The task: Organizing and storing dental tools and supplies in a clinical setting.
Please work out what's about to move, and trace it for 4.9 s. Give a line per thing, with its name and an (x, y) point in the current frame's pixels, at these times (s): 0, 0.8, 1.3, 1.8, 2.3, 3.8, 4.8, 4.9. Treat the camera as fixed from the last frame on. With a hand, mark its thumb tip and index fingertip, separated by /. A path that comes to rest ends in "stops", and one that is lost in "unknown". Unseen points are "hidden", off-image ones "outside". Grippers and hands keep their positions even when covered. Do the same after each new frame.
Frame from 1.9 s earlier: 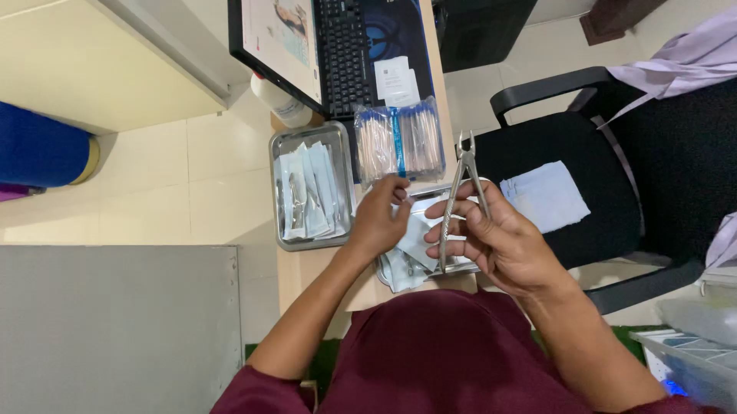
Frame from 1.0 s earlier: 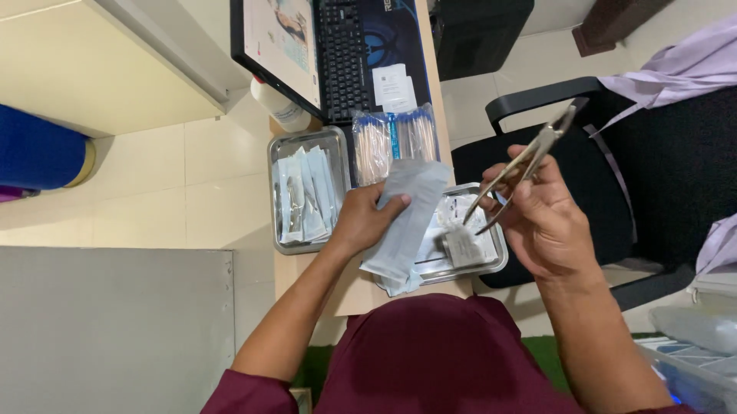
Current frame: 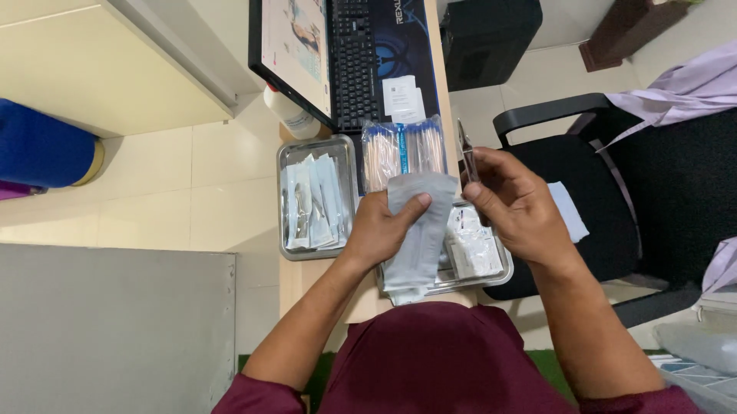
steel dental forceps with straight beaks: (470, 167) (518, 162) (474, 178) (481, 157) (494, 144) (469, 126) (402, 216) (402, 218)
light blue sterilization pouch: (417, 233) (417, 208) (415, 205) (421, 212) (418, 241) (432, 253) (407, 221) (406, 220)
left hand: (426, 199)/(431, 199) (416, 218)/(422, 194) (404, 214)/(412, 186) (435, 223)/(439, 207) (432, 208)/(439, 184) (432, 186)/(450, 190) (381, 163)/(407, 156) (383, 159)/(408, 143)
right hand: (467, 190)/(465, 155) (478, 185)/(526, 155) (453, 199)/(484, 164) (453, 174)/(488, 149) (468, 145)/(508, 135) (448, 117)/(499, 43) (434, 225)/(412, 228) (422, 241)/(398, 241)

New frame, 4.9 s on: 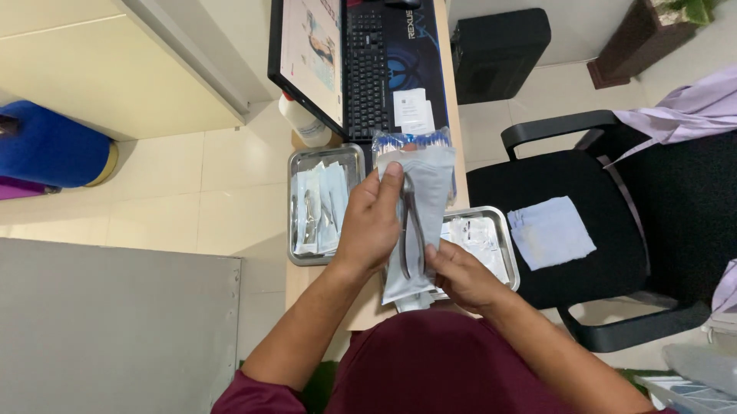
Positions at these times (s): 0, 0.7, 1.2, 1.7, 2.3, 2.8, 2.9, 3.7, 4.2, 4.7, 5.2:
steel dental forceps with straight beaks: (411, 224) (404, 233) (326, 213) stops
light blue sterilization pouch: hidden (372, 231) (320, 205) (321, 197) (332, 207) stops
steel dental forceps with curved beaks: hidden hidden (414, 264) (414, 264) (411, 263) (417, 253) (414, 244) (415, 209) (428, 230) (468, 209) (429, 195)
light blue sterilization pouch: (407, 270) (407, 270) (407, 270) (407, 270) (401, 258) (411, 256) (411, 248) (411, 193) (315, 162) (414, 251) (432, 260)
left hand: (395, 167)/(419, 152) (416, 230)/(421, 224) (325, 204)/(320, 204) (321, 206)/(309, 198) (381, 231)/(377, 222) (390, 243)/(377, 233) (400, 233)/(393, 229) (384, 165)/(392, 152) (261, 149)/(268, 134) (388, 238)/(371, 234) (430, 218)/(442, 220)
right hand: (429, 249)/(405, 248) (422, 255)/(423, 250) (442, 260)/(440, 254) (457, 258)/(456, 255) (400, 267)/(420, 237) (414, 254)/(418, 243) (410, 243)/(409, 229) (439, 219)/(415, 217) (448, 242)/(438, 240) (461, 203)/(463, 198) (436, 196)/(436, 182)

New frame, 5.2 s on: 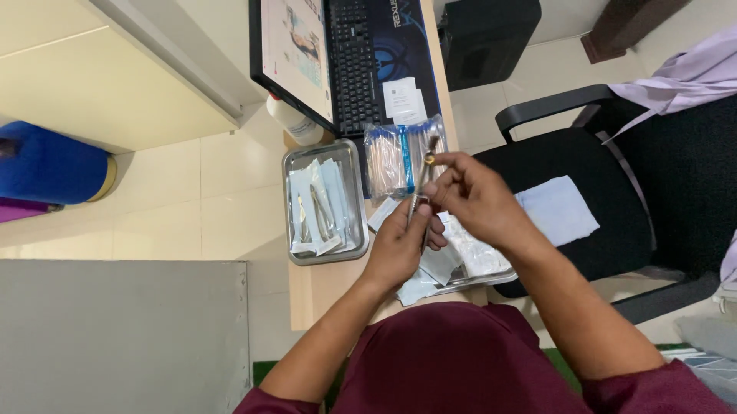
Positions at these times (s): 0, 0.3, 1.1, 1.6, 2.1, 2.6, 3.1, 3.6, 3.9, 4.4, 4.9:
steel dental forceps with curved beaks: (421, 184) (440, 175) (431, 200) (432, 195) (439, 199) (439, 199) (440, 201) (440, 198) (431, 201) (438, 209) (443, 221)
left hand: (426, 208)/(438, 209) (430, 206)/(432, 215) (433, 192)/(430, 196) (430, 196)/(435, 200) (430, 203)/(438, 203) (437, 207)/(443, 206) (445, 213)/(442, 213) (444, 209)/(433, 192) (441, 204)/(438, 199) (447, 210)/(446, 193) (424, 189)/(419, 170)
right hand: (430, 185)/(428, 170) (439, 198)/(430, 197) (436, 235)/(432, 240) (454, 217)/(423, 220) (442, 230)/(417, 234) (441, 228)/(427, 243) (452, 221)/(445, 255) (434, 238)/(434, 216) (432, 235)/(424, 215) (434, 242)/(427, 233) (440, 252)/(430, 246)

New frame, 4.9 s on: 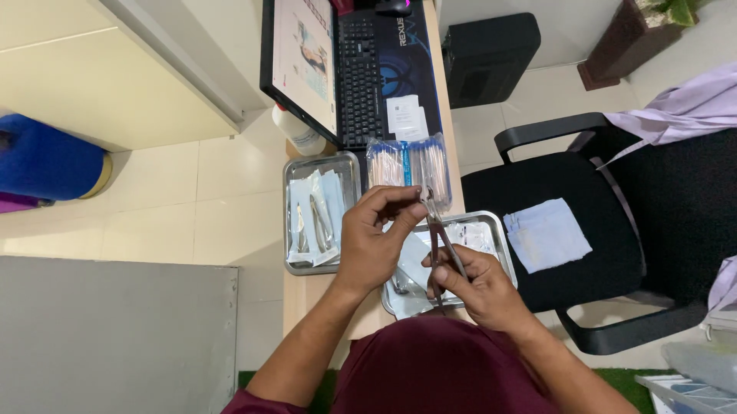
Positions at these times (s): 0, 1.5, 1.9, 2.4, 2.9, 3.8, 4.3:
steel dental forceps with curved beaks: (440, 244) (461, 237) (481, 242) (515, 216) (528, 177) (515, 158) (458, 176)
light blue sterilization pouch: (415, 258) (411, 260) (397, 247) (417, 243) (433, 233) (426, 262) (427, 266)
left hand: (422, 210)/(418, 191) (416, 246)/(408, 242) (420, 259)/(434, 244) (423, 213)/(417, 191) (436, 230)/(422, 192) (436, 224)/(443, 227) (430, 204)/(454, 208)
right hand: (434, 272)/(425, 266) (469, 257)/(455, 260) (498, 238)/(466, 237) (518, 222)/(505, 206) (505, 187)/(517, 157) (519, 169)/(524, 129) (467, 176)/(498, 87)

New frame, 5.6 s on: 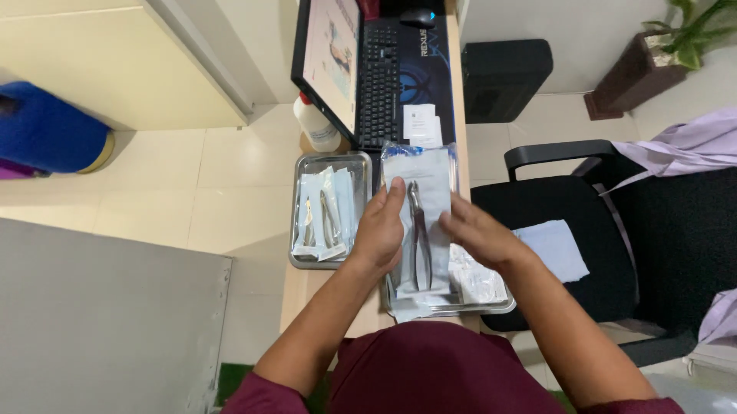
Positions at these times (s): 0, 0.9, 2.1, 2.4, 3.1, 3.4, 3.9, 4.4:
steel dental forceps with curved beaks: (419, 236) (315, 221) (316, 212) stops
light blue sterilization pouch: (419, 224) (318, 218) (318, 210) stops
steel dental forceps with angled beaks: (402, 278) (402, 278) (412, 258) (437, 215) (430, 207) (432, 213) (453, 245) (462, 219)
light blue sterilization pouch: (408, 308) (408, 308) (416, 252) (460, 198) (457, 183) (453, 194) (472, 243) (479, 249)
left hand: (399, 182)/(424, 178) (324, 217)/(315, 209) (400, 270)/(420, 226) (425, 259)/(422, 245) (436, 247)/(425, 227) (428, 228)/(428, 222) (455, 305)/(461, 278) (443, 324)/(455, 283)
right hand: (451, 202)/(438, 184) (425, 285)/(429, 279) (422, 269)/(420, 250) (440, 221)/(440, 187) (431, 227)/(424, 220) (436, 220)/(429, 209) (451, 198)/(433, 205) (467, 189)/(450, 184)

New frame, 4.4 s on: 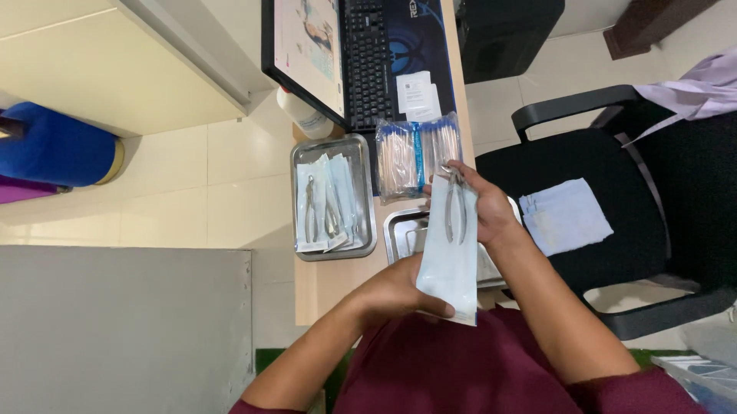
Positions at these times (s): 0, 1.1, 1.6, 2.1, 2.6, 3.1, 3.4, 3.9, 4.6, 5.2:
steel dental forceps with angled beaks: (455, 205) (518, 139) (460, 199) (461, 205) (461, 207) (462, 211) (465, 215) (467, 217) (486, 209) (478, 206)
light blue sterilization pouch: (450, 251) (414, 231) (387, 216) (391, 217) (393, 218) (394, 218) (395, 218) (396, 218) (406, 223) (408, 223)
left hand: (448, 312)/(458, 268) (423, 244)/(424, 227) (397, 222)/(393, 210) (403, 224)/(399, 209) (405, 224)/(401, 208) (406, 224)/(401, 208) (407, 224)/(403, 210) (407, 225)/(404, 209) (415, 231)/(411, 215) (417, 230)/(413, 214)
right hand: (466, 167)/(447, 164) (536, 109)/(527, 104) (456, 189)/(443, 182) (470, 181)/(446, 202) (465, 181)/(446, 209) (465, 182)/(445, 213) (464, 181)/(450, 219) (464, 184)/(446, 218) (493, 168)/(475, 209) (450, 211)/(445, 188)

